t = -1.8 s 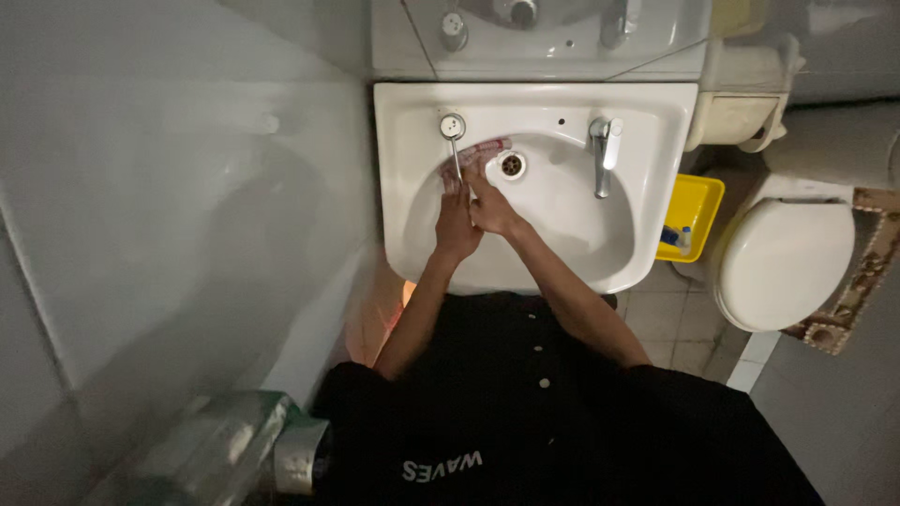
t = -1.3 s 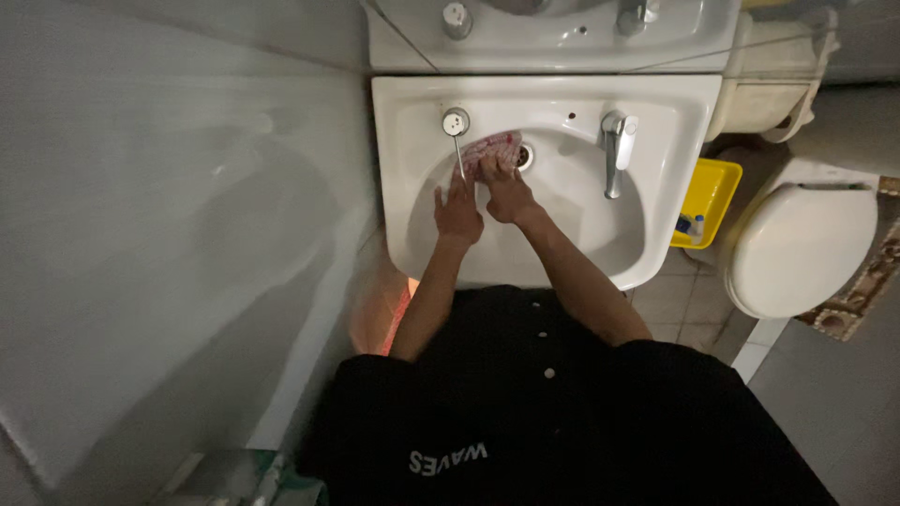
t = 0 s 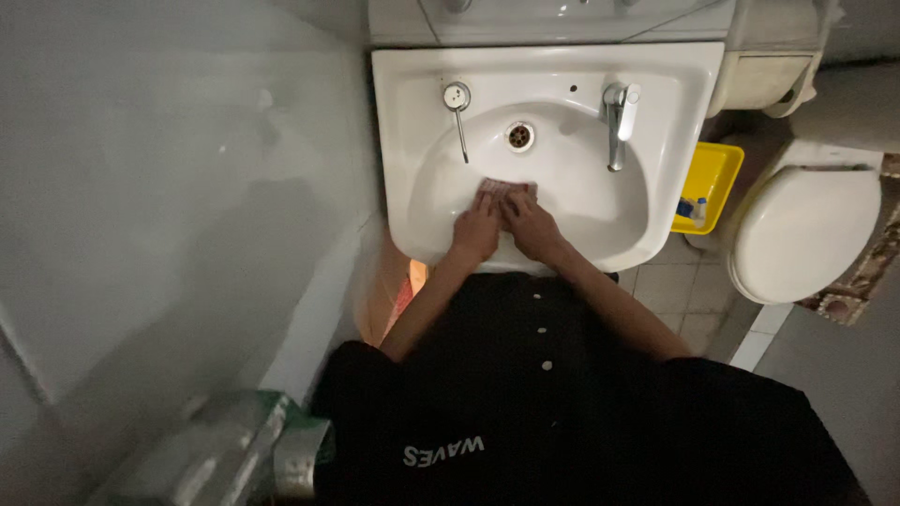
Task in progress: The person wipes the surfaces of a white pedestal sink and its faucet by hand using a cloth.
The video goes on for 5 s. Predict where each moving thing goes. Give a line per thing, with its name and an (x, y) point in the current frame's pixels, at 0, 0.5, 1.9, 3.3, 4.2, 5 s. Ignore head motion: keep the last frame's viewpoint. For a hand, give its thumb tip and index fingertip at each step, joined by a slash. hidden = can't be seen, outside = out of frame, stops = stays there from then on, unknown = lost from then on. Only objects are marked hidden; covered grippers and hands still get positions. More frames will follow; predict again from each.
red and white checked cloth: (506, 197) (492, 152) (484, 176) (498, 220) (485, 147) (489, 222)
left hand: (492, 225)/(493, 204) (473, 195)/(473, 164) (483, 210)/(476, 179) (480, 232)/(476, 231) (477, 194)/(470, 163) (485, 228)/(479, 219)
right hand: (513, 223)/(502, 201) (500, 186)/(488, 157) (489, 208)/(480, 179) (491, 238)/(484, 225) (492, 187)/(481, 153) (483, 239)/(482, 222)

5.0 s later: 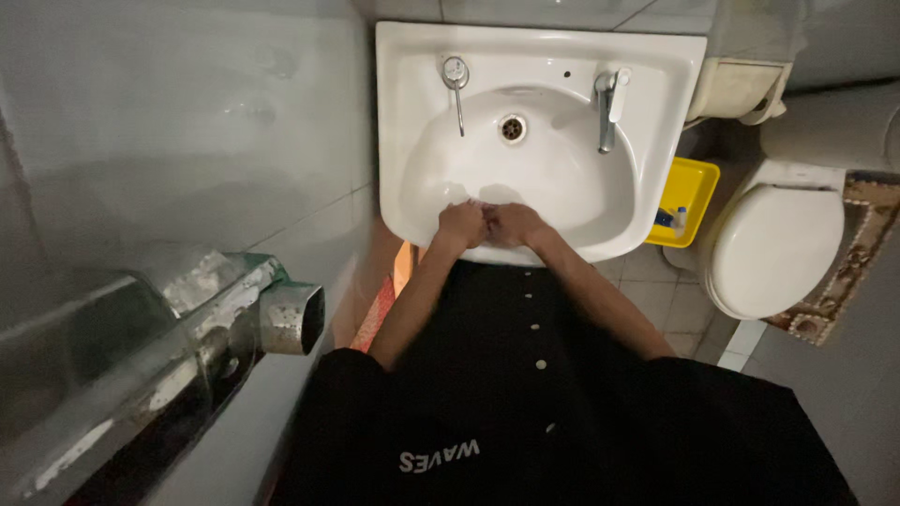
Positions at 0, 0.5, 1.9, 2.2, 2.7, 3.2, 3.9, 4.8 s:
red and white checked cloth: (488, 218) (482, 203) (497, 218) (499, 209) (487, 169) (489, 186) (506, 202) (506, 186)
left hand: (484, 224)/(478, 216) (470, 229)/(466, 230) (493, 234)/(482, 221) (491, 236)/(479, 222) (473, 210)/(470, 178) (481, 220)/(470, 214) (494, 224)/(483, 216) (494, 214)/(488, 206)
right hand: (483, 233)/(481, 218) (481, 229)/(477, 216) (489, 236)/(486, 227) (494, 234)/(491, 221) (492, 200)/(487, 174) (495, 217)/(491, 192) (504, 227)/(504, 213) (500, 205)/(506, 203)

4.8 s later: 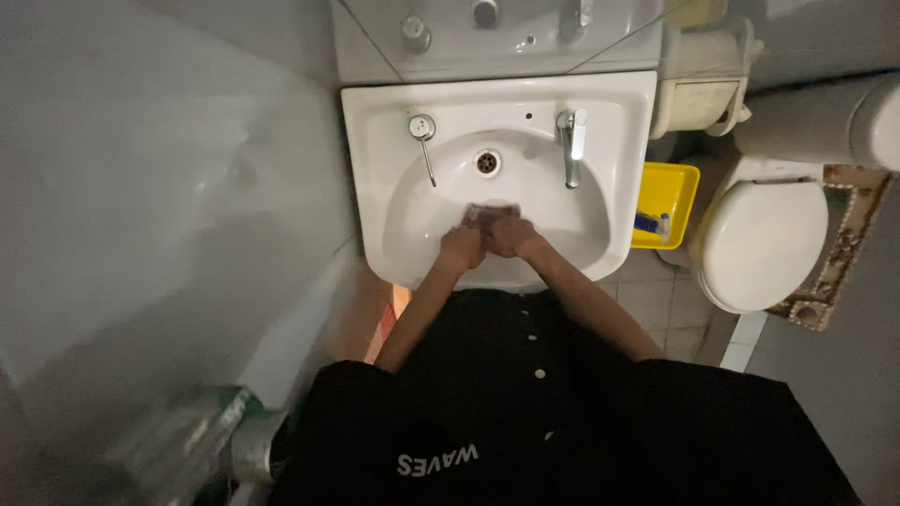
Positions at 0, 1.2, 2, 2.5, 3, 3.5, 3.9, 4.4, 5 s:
red and white checked cloth: (489, 218) (491, 199) (489, 244) (499, 219) (493, 188) (499, 232) (501, 224) (497, 193) (500, 215)
left hand: (479, 248)/(473, 239) (471, 231)/(477, 207) (485, 249)/(478, 243) (479, 252)/(476, 238) (474, 227)/(474, 210) (484, 253)/(474, 246) (484, 255)/(479, 252) (477, 231)/(478, 213) (483, 254)/(477, 246)
right hand: (484, 239)/(491, 234) (499, 234)/(490, 205) (485, 256)/(496, 249) (499, 248)/(498, 222) (499, 221)/(495, 194) (496, 251)/(498, 240) (498, 250)/(505, 246) (497, 230)/(499, 200) (490, 242)/(493, 234)

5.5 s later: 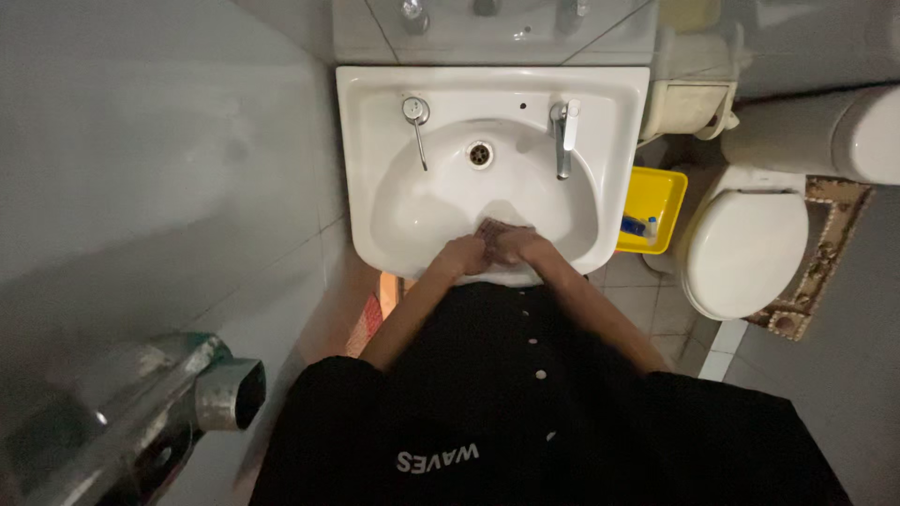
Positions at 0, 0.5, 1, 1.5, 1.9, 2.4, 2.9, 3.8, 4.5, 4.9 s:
red and white checked cloth: (499, 233) (500, 192) (499, 204) (493, 236) (500, 207) (500, 182) (496, 236) (512, 189) (511, 224) (504, 242)
left hand: (486, 263)/(477, 258) (481, 227)/(478, 213) (486, 235)/(475, 233) (494, 251)/(484, 244) (482, 243)/(477, 242) (482, 225)/(482, 206) (490, 262)/(480, 251) (492, 230)/(494, 206) (494, 250)/(485, 248) (506, 252)/(503, 241)
right hand: (489, 254)/(491, 246) (499, 229)/(501, 200) (488, 227)/(482, 215) (487, 247)/(489, 228) (491, 236)/(494, 213) (499, 220)/(501, 189) (486, 248)/(488, 230) (511, 232)/(509, 199) (499, 242)/(518, 246) (506, 253)/(516, 249)

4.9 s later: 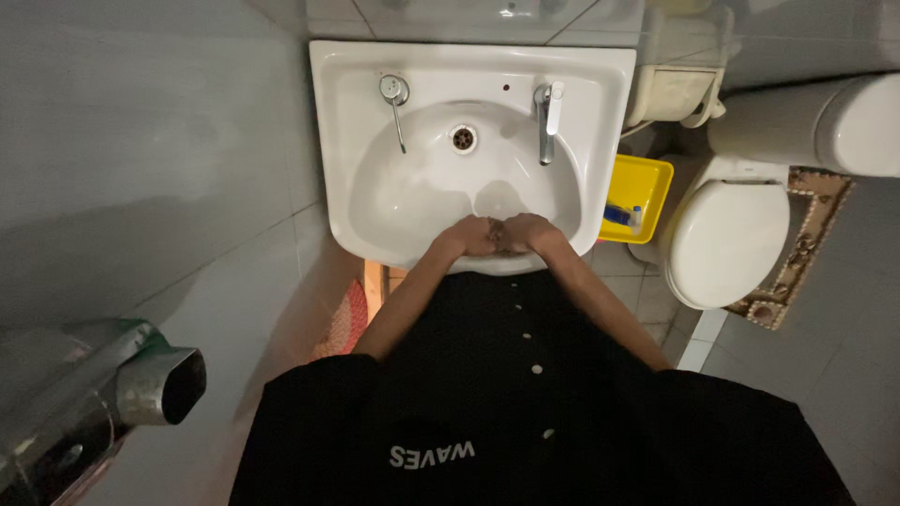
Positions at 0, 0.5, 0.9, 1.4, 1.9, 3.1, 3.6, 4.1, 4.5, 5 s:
red and white checked cloth: (499, 235) (508, 194) (500, 158) (499, 217) (509, 212) (500, 213) (494, 217) (504, 175) (498, 159) (497, 219)
left hand: (501, 246)/(497, 234) (486, 230)/(484, 224) (482, 198)/(484, 174) (489, 247)/(478, 248) (493, 247)/(488, 239) (490, 244)/(486, 243) (488, 242)/(478, 240) (482, 217)/(486, 192) (483, 196)/(483, 180) (489, 246)/(476, 244)
right hand: (501, 246)/(511, 242) (499, 226)/(498, 211) (499, 200)/(500, 167) (492, 239)/(502, 236) (500, 244)/(498, 224) (491, 233)/(497, 230) (490, 232)/(502, 222) (491, 203)/(497, 190) (498, 200)/(499, 169) (478, 237)/(484, 212)

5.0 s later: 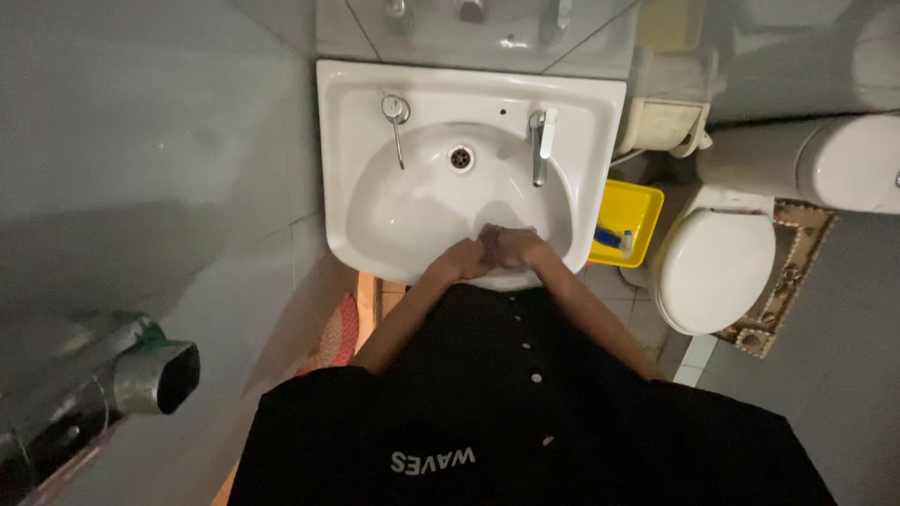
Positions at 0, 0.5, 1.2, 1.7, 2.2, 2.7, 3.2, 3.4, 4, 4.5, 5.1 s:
red and white checked cloth: (499, 240) (503, 224) (501, 179) (508, 237) (541, 265) (560, 245) (566, 195) (568, 174) (570, 159) (582, 101) (579, 141)
left hand: (491, 267)/(478, 264) (489, 262)/(482, 260) (494, 223)/(487, 201) (501, 270)/(503, 263) (525, 291)/(516, 289) (545, 298)/(549, 265) (551, 255)/(549, 220) (557, 244)/(557, 206) (554, 218)/(567, 184) (569, 154)/(580, 113) (562, 194)/(572, 157)
right hand: (480, 259)/(486, 234) (491, 255)/(491, 246) (507, 224)/(504, 193) (502, 271)/(512, 256) (540, 292)/(540, 282) (559, 294)/(559, 266) (567, 232)/(569, 215) (570, 208)/(578, 188) (569, 200)/(583, 168) (584, 137)/(600, 99) (577, 177)/(595, 144)

